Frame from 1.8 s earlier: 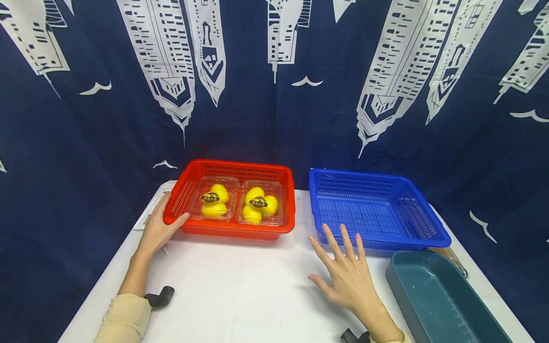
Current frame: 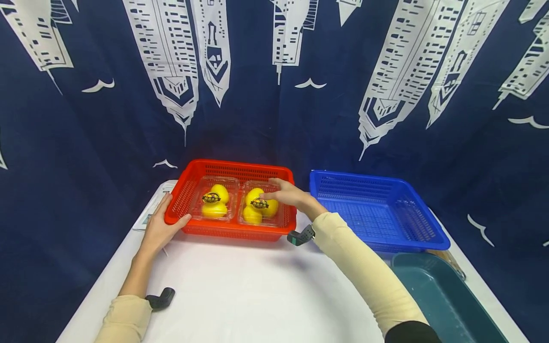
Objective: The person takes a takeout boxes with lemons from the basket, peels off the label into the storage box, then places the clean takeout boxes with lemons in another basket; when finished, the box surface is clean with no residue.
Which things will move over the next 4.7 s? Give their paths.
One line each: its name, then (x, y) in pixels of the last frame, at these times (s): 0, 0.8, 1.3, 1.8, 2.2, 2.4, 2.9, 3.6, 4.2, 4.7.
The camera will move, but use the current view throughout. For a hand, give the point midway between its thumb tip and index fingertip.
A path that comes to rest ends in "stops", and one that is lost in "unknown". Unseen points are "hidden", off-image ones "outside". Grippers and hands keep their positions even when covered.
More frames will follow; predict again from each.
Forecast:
clear plastic box with three lemons: (260, 204) (258, 203) (257, 204) (253, 205) (253, 204) (252, 204) (253, 204) (260, 195) (284, 196) (301, 207)
black and yellow sticker label: (260, 204) (258, 203) (257, 203) (252, 205) (249, 204) (249, 203) (248, 203) (254, 191) (280, 190) (299, 203)
right hand: (271, 188) (266, 192) (269, 197) (268, 198) (271, 197) (271, 197) (267, 198) (274, 191) (300, 193) (325, 207)

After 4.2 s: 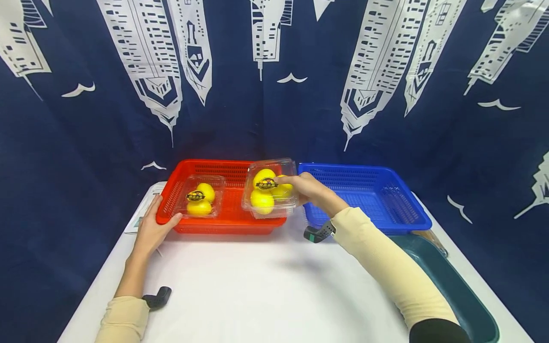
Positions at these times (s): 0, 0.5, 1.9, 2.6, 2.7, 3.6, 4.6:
clear plastic box with three lemons: (271, 189) (287, 198) (305, 250) (303, 269) stops
black and yellow sticker label: (267, 184) (284, 194) (302, 250) (299, 269) stops
right hand: (287, 186) (311, 197) (320, 246) (317, 260) stops

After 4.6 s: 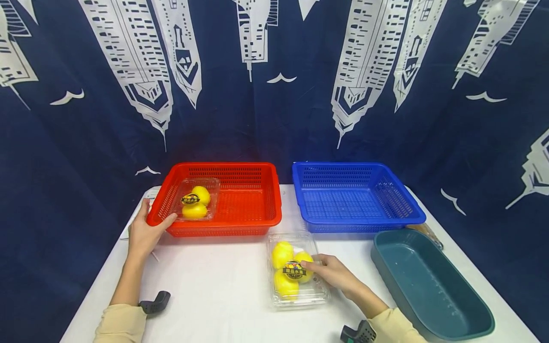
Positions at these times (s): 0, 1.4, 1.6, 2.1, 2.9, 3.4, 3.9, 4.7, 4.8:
left hand: (165, 205) (267, 246) (274, 249) (280, 249) stops

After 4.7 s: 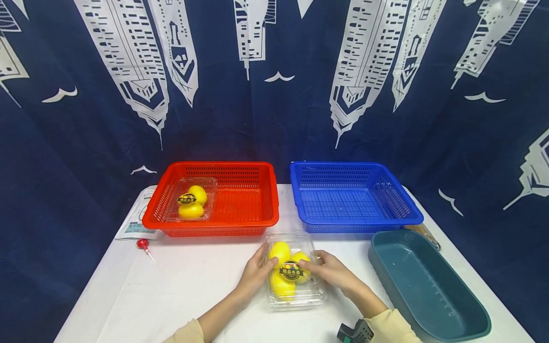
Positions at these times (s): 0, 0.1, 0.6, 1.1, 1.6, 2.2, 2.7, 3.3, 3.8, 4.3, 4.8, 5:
right hand: (312, 259) (314, 257) (316, 246) (301, 260) (301, 265) (301, 269) (300, 266) stops

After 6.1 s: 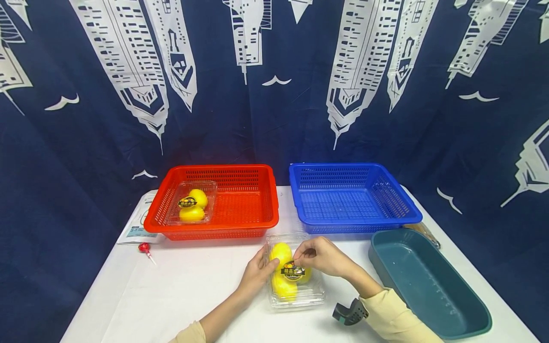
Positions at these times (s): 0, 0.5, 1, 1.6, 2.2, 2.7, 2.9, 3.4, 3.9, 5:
black and yellow sticker label: (293, 271) (293, 270) (296, 266) (317, 262) (353, 261) (393, 250) stops
right hand: (301, 264) (301, 264) (304, 260) (326, 257) (361, 255) (399, 246) (405, 246) (404, 245) (403, 246) (399, 251)

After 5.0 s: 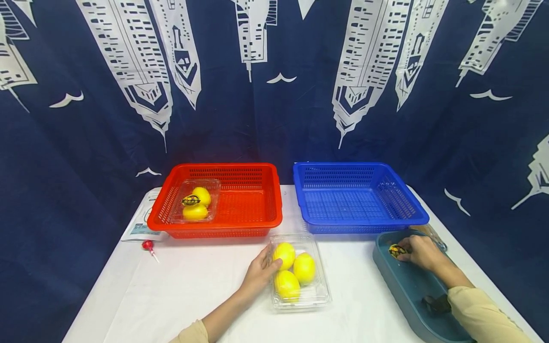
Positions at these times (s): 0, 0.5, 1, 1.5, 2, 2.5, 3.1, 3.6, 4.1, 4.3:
right hand: (405, 253) (408, 251) (407, 249) (394, 245) (369, 251) (346, 258) (328, 261) (326, 262) (316, 265) (317, 266)

